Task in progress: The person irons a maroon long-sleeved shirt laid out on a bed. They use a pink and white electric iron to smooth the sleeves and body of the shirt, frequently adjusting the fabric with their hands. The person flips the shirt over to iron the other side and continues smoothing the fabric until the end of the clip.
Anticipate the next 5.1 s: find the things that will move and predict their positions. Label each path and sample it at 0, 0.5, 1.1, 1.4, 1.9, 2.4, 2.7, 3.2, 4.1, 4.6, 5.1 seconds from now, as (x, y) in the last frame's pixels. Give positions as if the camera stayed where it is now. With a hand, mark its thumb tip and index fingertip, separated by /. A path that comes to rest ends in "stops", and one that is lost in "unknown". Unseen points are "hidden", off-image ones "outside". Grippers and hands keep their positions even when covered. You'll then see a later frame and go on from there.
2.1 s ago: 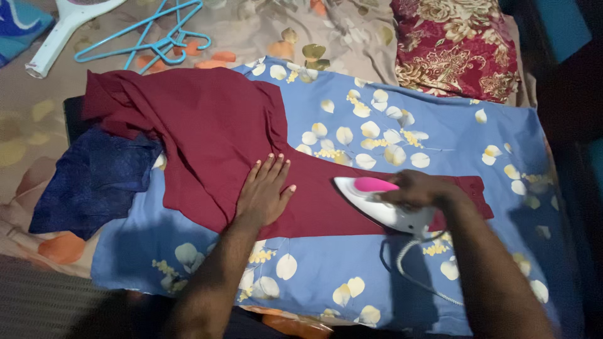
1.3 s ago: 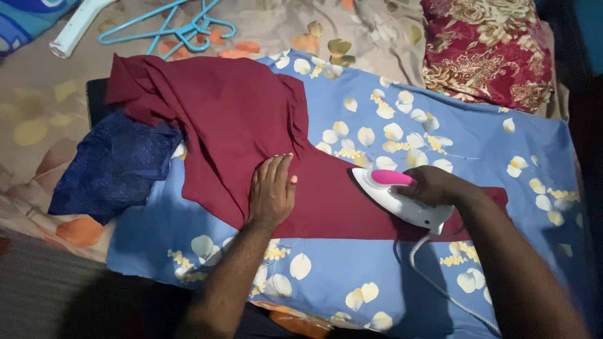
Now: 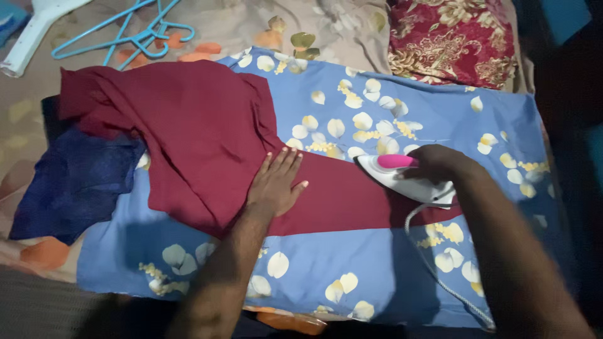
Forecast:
pink and white electric iron: (405, 176) (361, 167) (409, 167) (373, 170) (396, 172) (370, 170) (324, 169) (342, 171) (308, 181) (318, 180) (286, 186)
left hand: (305, 182)/(299, 153) (301, 178)/(289, 150) (303, 179)/(291, 151) (299, 178)/(292, 150) (298, 178)/(291, 149) (277, 190)/(279, 161) (253, 235)/(244, 206) (235, 240)/(231, 231) (181, 213)/(201, 220) (195, 193)/(207, 175) (189, 202)/(186, 191)
right hand: (402, 177)/(406, 168) (365, 174)/(364, 158) (413, 174)/(413, 161) (378, 179)/(381, 164) (402, 179)/(401, 168) (374, 181)/(374, 167) (323, 180)/(328, 160) (327, 168)/(335, 152) (296, 185)/(305, 166) (309, 180)/(316, 169) (274, 192)/(278, 171)

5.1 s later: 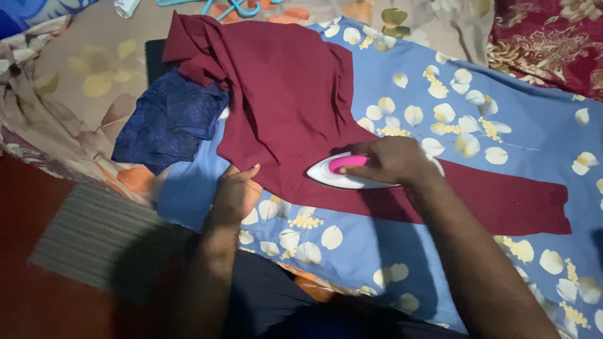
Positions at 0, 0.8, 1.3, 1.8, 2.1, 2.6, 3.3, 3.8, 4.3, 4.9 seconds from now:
pink and white electric iron: (356, 170) (347, 178) (373, 172) (331, 185) (361, 173) (336, 181) (354, 173) (327, 193) (353, 159) (324, 177)
left hand: (260, 167)/(259, 157) (249, 163)/(255, 144) (247, 161)/(252, 146) (248, 159)/(255, 142) (248, 161)/(254, 141) (247, 161)/(253, 141) (247, 165)/(251, 143) (246, 164)/(254, 145) (243, 171)/(252, 153) (242, 167)/(253, 151)
right hand: (345, 174)/(349, 154) (337, 189)/(347, 174) (368, 180)/(374, 165) (322, 198)/(332, 178) (350, 187)/(359, 166) (328, 200)/(331, 174) (346, 187)/(350, 166) (318, 211)/(322, 188) (353, 174)/(353, 151) (320, 195)/(322, 173)

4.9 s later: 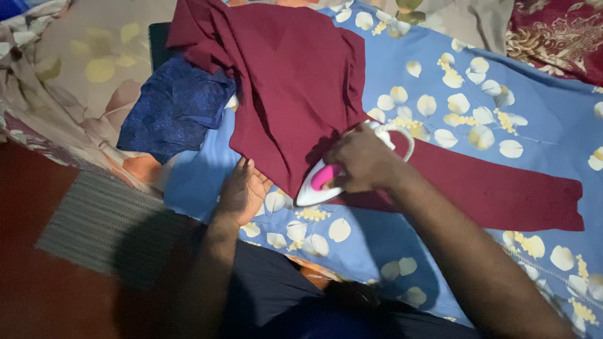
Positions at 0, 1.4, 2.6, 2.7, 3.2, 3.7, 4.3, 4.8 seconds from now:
pink and white electric iron: (334, 171) (337, 171) (350, 160) (361, 146) (379, 153) (348, 206) (492, 229) (468, 199)
left hand: (250, 159)/(261, 143) (299, 158)/(301, 132) (291, 163)/(299, 141) (291, 163)/(299, 140) (291, 160)/(299, 141) (294, 159)/(295, 142) (371, 171)/(374, 139) (363, 163)/(363, 133)
right hand: (330, 190)/(332, 167) (338, 189)/(334, 166) (347, 177)/(348, 152) (359, 164)/(366, 140) (378, 168)/(378, 144) (345, 244)/(350, 212) (491, 213)/(493, 220) (470, 174)/(472, 188)

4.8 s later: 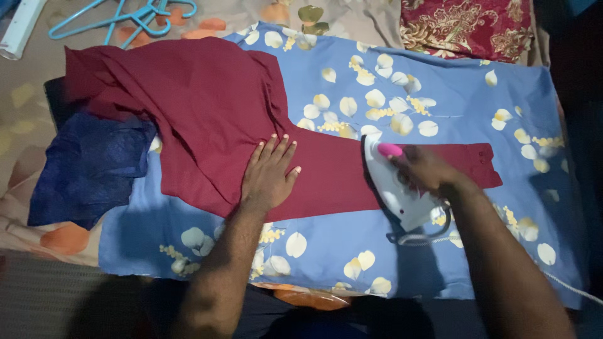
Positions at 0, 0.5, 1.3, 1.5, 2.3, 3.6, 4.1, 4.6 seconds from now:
pink and white electric iron: (397, 181) (369, 177) (380, 200) (351, 171) (389, 200) (389, 176) (418, 212) (419, 198)
left hand: (298, 169)/(291, 141) (298, 170)/(292, 141) (296, 170)/(287, 141) (294, 169)/(287, 141) (290, 169)/(284, 142) (344, 180)/(333, 148) (342, 176)/(328, 144) (341, 175)/(327, 143)
right hand: (392, 159)/(398, 170) (364, 150)/(370, 167) (369, 174)/(381, 189) (338, 142)/(352, 158) (379, 171)/(389, 184) (390, 147)/(396, 157) (416, 185)/(422, 198) (418, 169)/(423, 182)

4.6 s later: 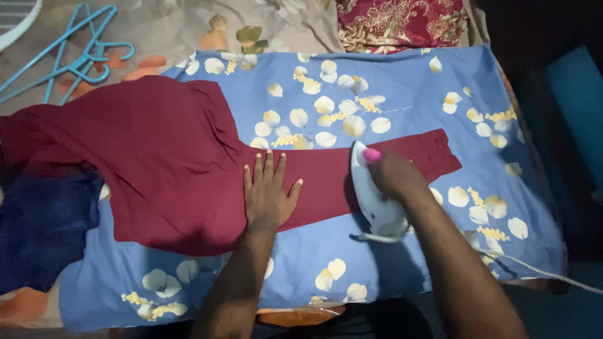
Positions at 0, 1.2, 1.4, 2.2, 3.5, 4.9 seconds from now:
pink and white electric iron: (378, 188) (337, 193) (316, 178) (283, 182) (322, 212) (378, 185)
left hand: (300, 182)/(281, 153) (268, 177)/(250, 151) (262, 177)/(246, 151) (210, 169)/(227, 153) (249, 180)/(244, 164) (313, 188)/(294, 158)
right hand: (371, 162)/(380, 172) (320, 168)/(329, 176) (301, 152)/(315, 165) (268, 153)/(282, 167) (307, 188)/(324, 184) (376, 155)/(382, 163)

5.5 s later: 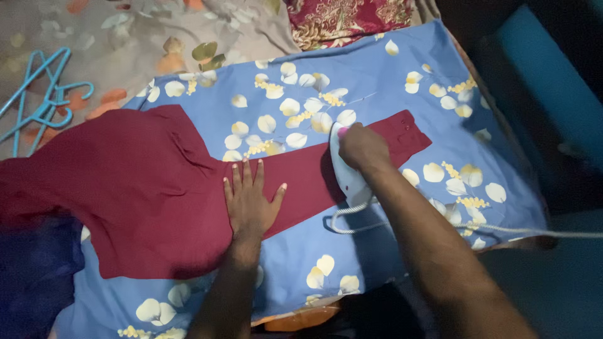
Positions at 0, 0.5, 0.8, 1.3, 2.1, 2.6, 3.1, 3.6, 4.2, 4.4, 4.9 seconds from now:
pink and white electric iron: (351, 165) (383, 201) (378, 194) (361, 153) (315, 169) (359, 125) (325, 185) (363, 166) (378, 168) (402, 151) (387, 171)
left hand: (284, 186)/(258, 161) (282, 186)/(256, 159) (282, 186)/(257, 160) (283, 186)/(257, 160) (252, 180)/(254, 157) stops
right hand: (344, 137)/(354, 140) (373, 176)/(389, 175) (368, 169)/(384, 169) (358, 128)/(367, 133) (321, 140)/(314, 150) (376, 101)/(365, 105) (334, 165)/(327, 172) (381, 142)/(371, 149) (394, 146)/(385, 152) (427, 124)/(415, 126) (407, 150)/(396, 151)

